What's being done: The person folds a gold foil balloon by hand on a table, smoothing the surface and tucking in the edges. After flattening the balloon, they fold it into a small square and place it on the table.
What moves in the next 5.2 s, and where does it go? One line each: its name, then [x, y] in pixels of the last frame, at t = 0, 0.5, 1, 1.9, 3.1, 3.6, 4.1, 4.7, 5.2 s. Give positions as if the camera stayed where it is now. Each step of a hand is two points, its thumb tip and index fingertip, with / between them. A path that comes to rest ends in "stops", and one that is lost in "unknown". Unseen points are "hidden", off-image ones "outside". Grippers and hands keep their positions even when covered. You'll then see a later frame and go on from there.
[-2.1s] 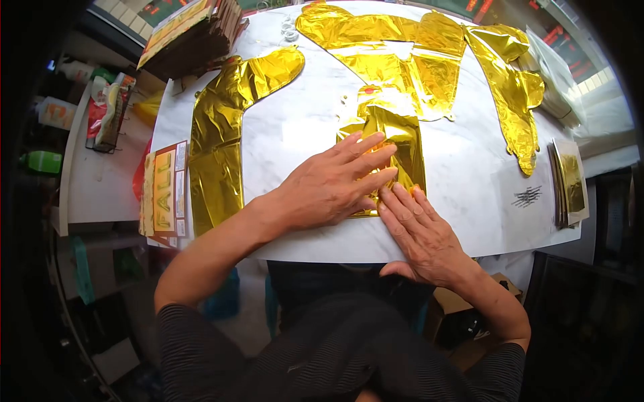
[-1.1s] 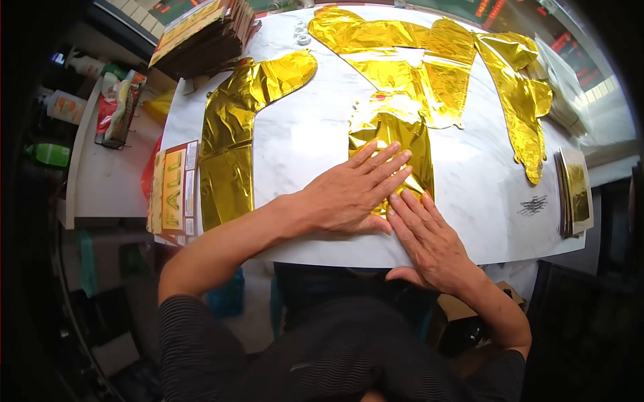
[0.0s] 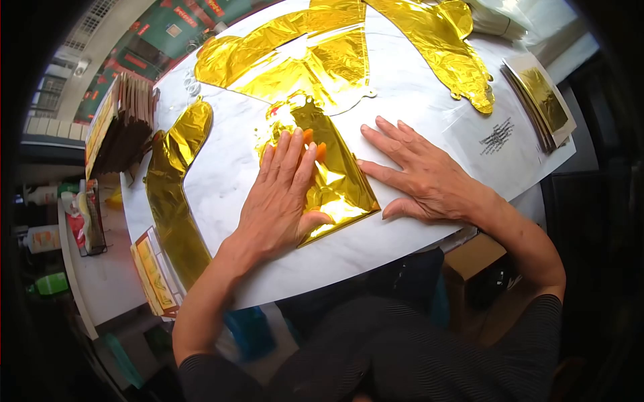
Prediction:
folded gold foil balloon: [317, 171] [316, 169] [311, 168] [309, 174] [312, 168] [313, 168] [310, 167] [297, 155] [302, 248]
left hand: [332, 221]/[312, 145] [334, 223]/[316, 147] [335, 221]/[336, 163] [335, 217]/[334, 162] [333, 216]/[341, 170] unknown
right hand: [384, 216]/[363, 164] [376, 222]/[354, 170] [370, 220]/[359, 174] [374, 249]/[354, 190] [318, 130]/[336, 134] [316, 136]/[335, 139] [320, 137]/[336, 141] [319, 126]/[329, 131] [360, 218]/[336, 229]

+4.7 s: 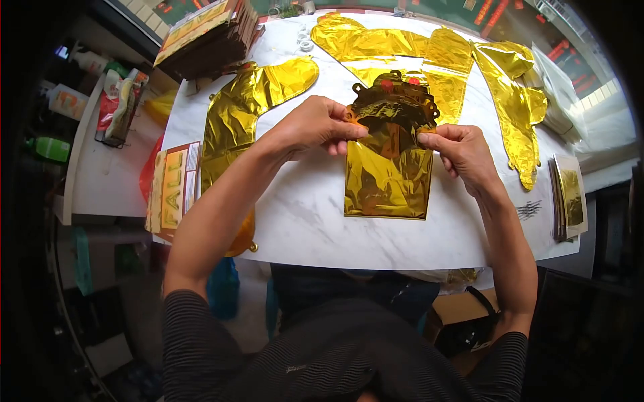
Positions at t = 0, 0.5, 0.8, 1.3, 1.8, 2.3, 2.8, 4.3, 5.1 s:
folded gold foil balloon: [389, 149] [380, 222] [380, 241] [379, 238] [381, 220] [380, 219] [381, 219] [382, 215] [387, 209]
left hand: [364, 136]/[355, 140] [329, 207]/[346, 209] [338, 254]/[355, 251] [339, 259]/[350, 256] [345, 246]/[338, 241] [350, 241]/[340, 241] [349, 239]/[340, 213] [380, 298]/[407, 240] [380, 287]/[410, 242]
right hand: [420, 136]/[422, 144] [426, 219]/[416, 217] [420, 257]/[409, 257] [423, 259]/[417, 256] [420, 247]/[426, 251] [415, 239]/[424, 244] [414, 240]/[424, 245] [416, 239]/[426, 245] [418, 236]/[428, 245]

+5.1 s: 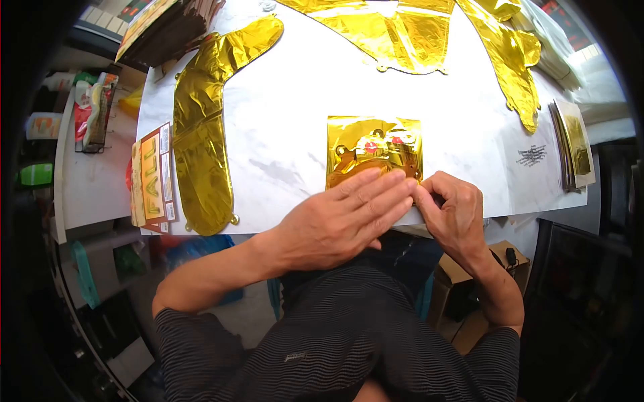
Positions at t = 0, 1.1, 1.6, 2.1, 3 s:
right hand: [415, 185]/[427, 195] [411, 185]/[426, 199] [425, 194]/[434, 194] [417, 225]/[411, 195] [416, 201]/[412, 187]

